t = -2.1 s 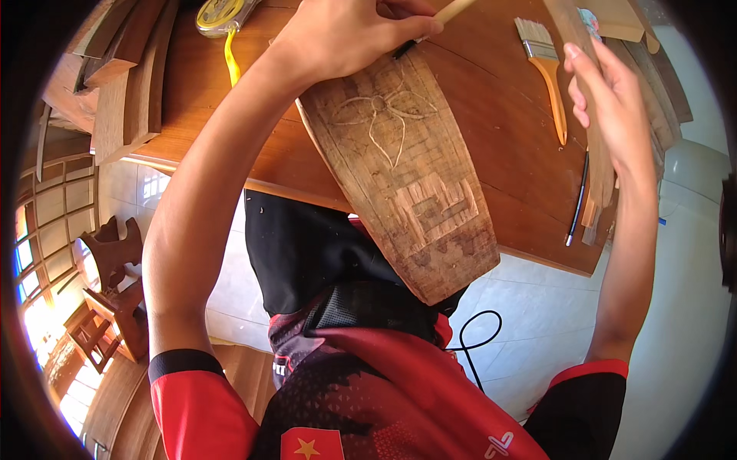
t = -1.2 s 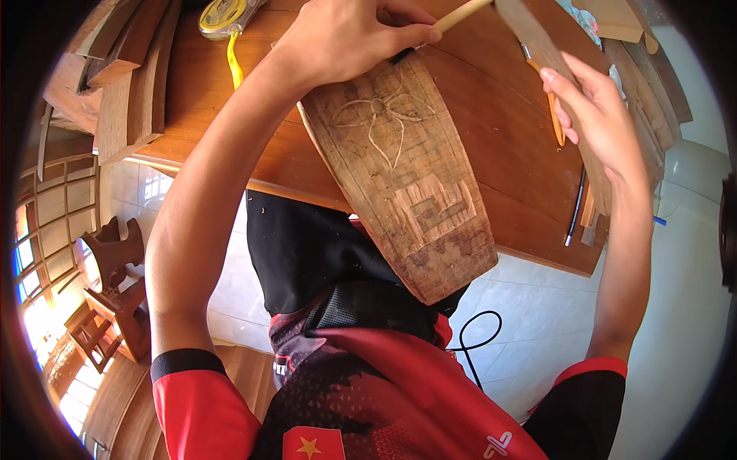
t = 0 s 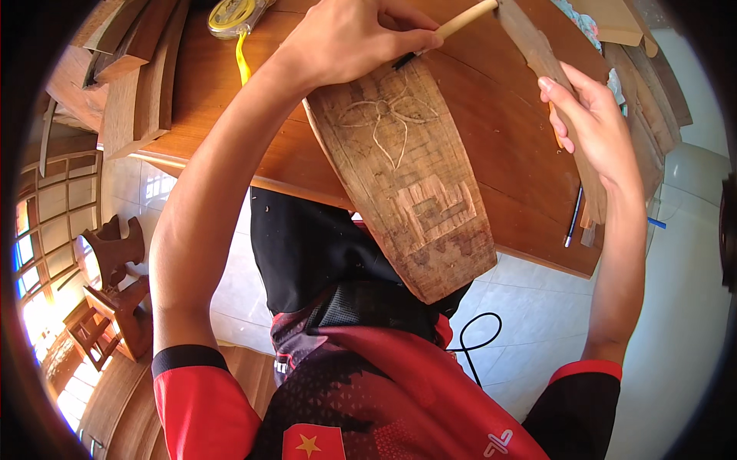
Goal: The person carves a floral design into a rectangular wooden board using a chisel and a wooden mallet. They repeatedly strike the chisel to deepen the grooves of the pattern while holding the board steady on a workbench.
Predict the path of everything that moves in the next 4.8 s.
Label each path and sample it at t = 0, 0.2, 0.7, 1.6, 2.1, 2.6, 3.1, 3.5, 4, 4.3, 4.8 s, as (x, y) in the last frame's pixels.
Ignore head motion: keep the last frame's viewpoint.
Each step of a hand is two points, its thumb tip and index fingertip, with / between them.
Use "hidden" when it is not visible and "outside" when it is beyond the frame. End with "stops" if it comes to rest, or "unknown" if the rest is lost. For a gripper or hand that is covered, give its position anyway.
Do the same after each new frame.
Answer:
wood-handled carving chisel: (446, 31) (444, 31) (435, 30) (440, 33) (434, 36) (437, 39) (434, 39) (433, 42) (434, 40) (431, 45) (426, 45)
long wooden stick mallet: (564, 101) (571, 90) (577, 77) (558, 109) (562, 95) (551, 108) (556, 103) (557, 102) (547, 113) (555, 104) (546, 104)
left hand: (430, 38)/(429, 25) (434, 37)/(429, 27) (426, 36)/(418, 26) (429, 40)/(428, 30) (421, 42)/(418, 30) (427, 45)/(420, 33) (422, 46)/(416, 33) (424, 47)/(415, 35) (418, 46)/(411, 35) stops
right hand: (543, 80)/(536, 87) (559, 63)/(549, 71) (552, 54)/(545, 64) (538, 84)/(529, 87) (542, 69)/(532, 69) (533, 82)/(525, 82) (536, 86)/(528, 83) (537, 79)/(532, 88) (523, 92)/(516, 93) (538, 78)/(529, 83) (521, 92)/(514, 89)

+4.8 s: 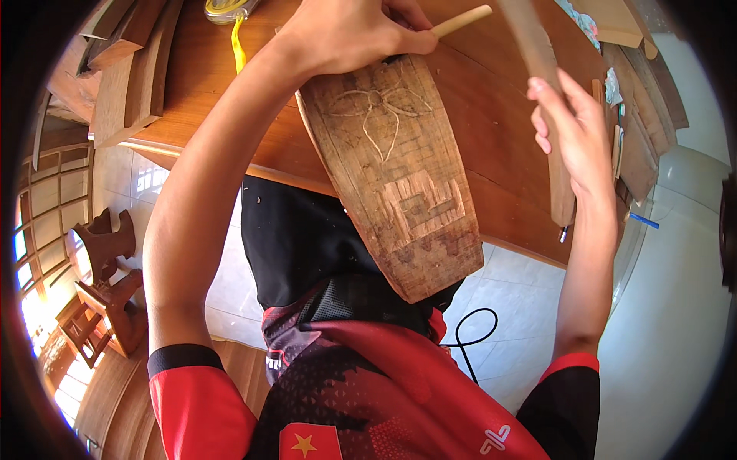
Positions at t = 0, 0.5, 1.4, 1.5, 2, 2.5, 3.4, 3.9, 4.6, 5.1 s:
wood-handled carving chisel: (438, 32) (440, 32) (440, 32) (435, 31) (424, 19) (423, 15) (400, 16) (392, 10) (375, 16) (372, 13)
long wooden stick mallet: (553, 98) (545, 112) (557, 91) (568, 84) (569, 69) (578, 58) (578, 59) (587, 41) hidden hidden
left hand: (429, 35)/(419, 26) (433, 38)/(420, 27) (434, 38)/(412, 26) (432, 40)/(408, 28) (427, 31)/(385, 19) (427, 25)/(380, 15) (399, 22)/(367, 29) (391, 21)/(353, 28) (374, 26)/(339, 29) (375, 29)/(343, 31)
right hand: (528, 84)/(521, 82) (527, 92)/(517, 82) (538, 81)/(526, 74) (543, 70)/(531, 63) (539, 51)/(530, 44) (543, 43)/(530, 27) (534, 25)/(519, 11) outside outside outside

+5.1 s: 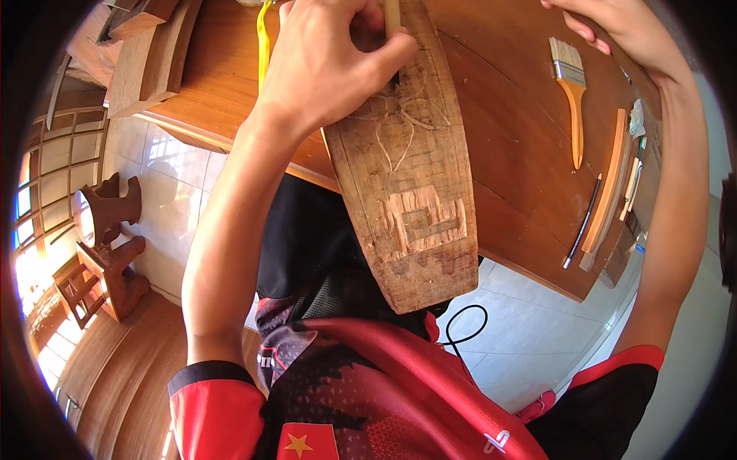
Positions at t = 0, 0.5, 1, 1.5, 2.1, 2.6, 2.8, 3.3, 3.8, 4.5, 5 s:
wood-handled carving chisel: (393, 16) (397, 21) (402, 21) (402, 23) outside outside outside (275, 12) (285, 3) outside (423, 3)
long wooden stick mallet: hidden hidden hidden hidden (576, 123) (532, 104) (531, 106) (531, 99) stops
left hand: (394, 33)/(361, 33) (397, 37)/(360, 36) (402, 38)/(365, 37) (408, 49)/(367, 44) (340, 2)/(336, 11) (269, 8)/(283, 24) (264, 4)/(280, 18) (261, 30)/(278, 42) (272, 20)/(287, 32) (432, 17)/(416, 10) (429, 14)/(408, 10)
right hand: outside outside (544, 0)/outside (551, 12)/outside (559, 123)/(570, 105) (519, 105)/(537, 90) (521, 110)/(538, 94) (437, 119)/(449, 51) (457, 107)/(476, 51) (508, 34)/(497, 14) (527, 110)/(538, 83)

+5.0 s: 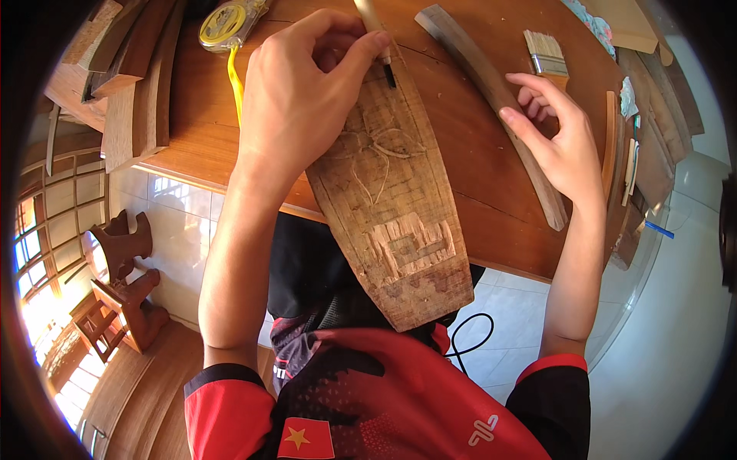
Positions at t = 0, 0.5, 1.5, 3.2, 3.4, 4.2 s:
wood-handled carving chisel: (373, 25) (380, 26) (383, 27) (386, 34) (388, 38) (393, 48)
long wooden stick mallet: (507, 103) (511, 102) (614, 21) (625, 26) (628, 31) (628, 34)
left hand: (380, 38)/(361, 35) (392, 36)/(367, 30) (396, 35)/(366, 29) (401, 32)/(375, 30) (407, 34)/(380, 33) (412, 39)/(387, 37)
right hand: (504, 115)/(512, 83) (510, 120)/(520, 91) outside outside outside outside

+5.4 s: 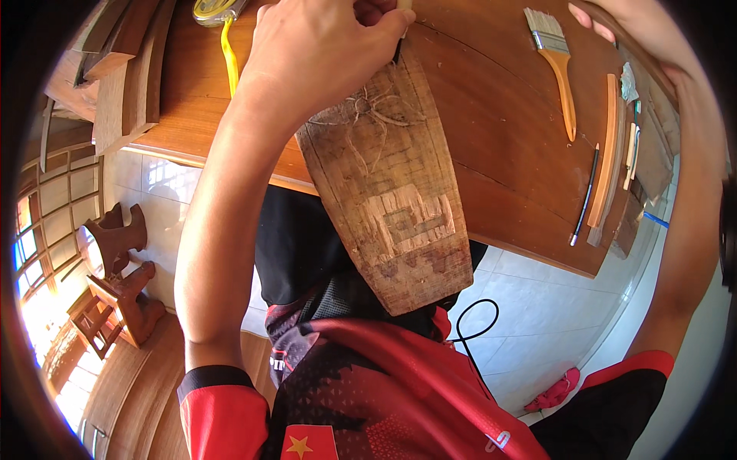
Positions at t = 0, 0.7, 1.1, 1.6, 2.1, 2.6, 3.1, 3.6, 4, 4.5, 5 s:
wood-handled carving chisel: (404, 9) (405, 19) (407, 23) (404, 35) (401, 44) (347, 8) outside outside (221, 5) outside (187, 41)
long wooden stick mallet: (631, 44) (630, 48) (627, 47) (628, 51) (621, 54) (621, 52) (523, 64) (509, 70) stops
left hand: (413, 11)/(393, 9) (415, 11)/(391, 16) (421, 16)/(399, 18) (421, 19)/(396, 28) (405, 14)/(381, 22) (422, 25)/(386, 31) outside/(281, 6) (219, 12)/(233, 26) (220, 26)/(235, 41) (256, 17)/(262, 24) (206, 74)/(217, 83)
right hand: outside outside outside outside outside outside (512, 61)/(524, 46) (461, 109)/(454, 48) (424, 143)/(436, 52) (394, 204)/(425, 94) (384, 166)/(389, 100)

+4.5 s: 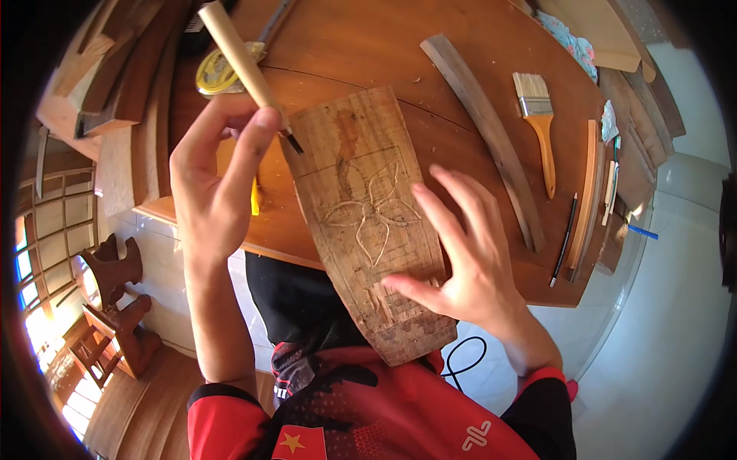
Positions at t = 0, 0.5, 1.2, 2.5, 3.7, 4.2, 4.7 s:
wood-handled carving chisel: (250, 74) (206, 140) (212, 152) (218, 147) (194, 215) (189, 215) (249, 208)
left hand: (269, 114)/(273, 115) (233, 182)/(239, 181) (231, 183)/(240, 185) (258, 154)/(245, 135) (232, 223)/(235, 211) (226, 222)/(230, 210) (292, 215)/(281, 205)
right hand: (392, 277)/(418, 186) (383, 246)/(388, 192) (406, 203)/(434, 154) (495, 158)/(513, 142) (381, 304)/(368, 232) (397, 290)/(384, 207) (486, 184)/(495, 139)

